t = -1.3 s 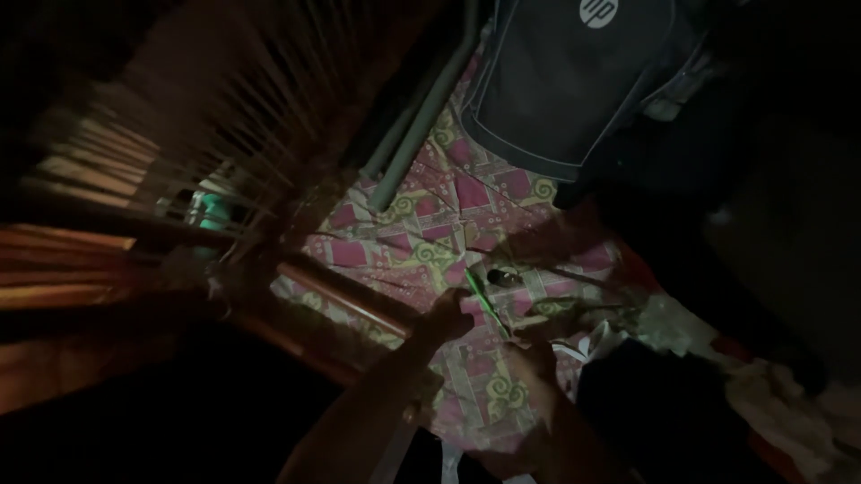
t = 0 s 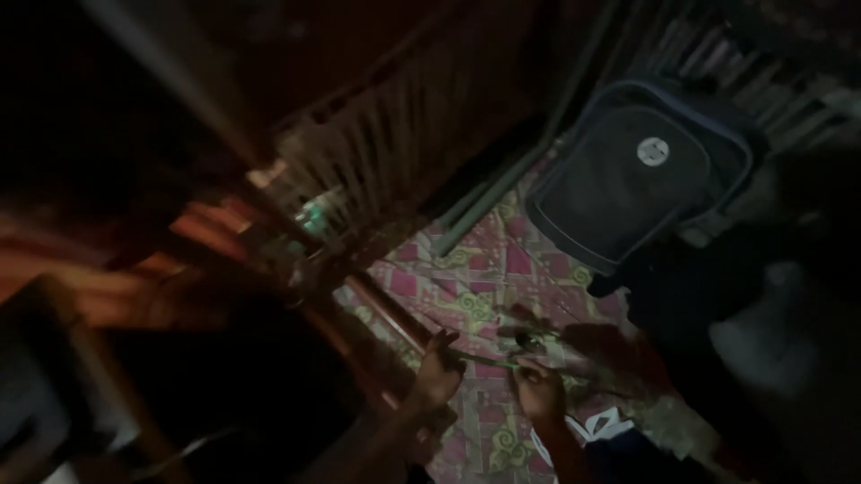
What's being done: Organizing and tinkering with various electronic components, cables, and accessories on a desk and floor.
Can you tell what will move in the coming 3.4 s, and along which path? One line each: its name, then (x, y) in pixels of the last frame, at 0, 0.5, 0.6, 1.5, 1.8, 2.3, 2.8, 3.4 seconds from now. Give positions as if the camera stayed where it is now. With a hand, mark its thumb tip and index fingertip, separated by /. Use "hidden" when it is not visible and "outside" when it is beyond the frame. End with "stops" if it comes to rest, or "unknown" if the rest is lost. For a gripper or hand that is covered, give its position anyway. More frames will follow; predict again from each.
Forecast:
green toothbrush: (484, 359) (351, 460) outside outside outside outside outside outside
left hand: (458, 363)/(451, 328) outside/(313, 452) outside outside outside outside outside outside
right hand: (519, 369)/(519, 360) (410, 414)/(411, 390) (373, 442)/(378, 415) outside outside outside outside outside

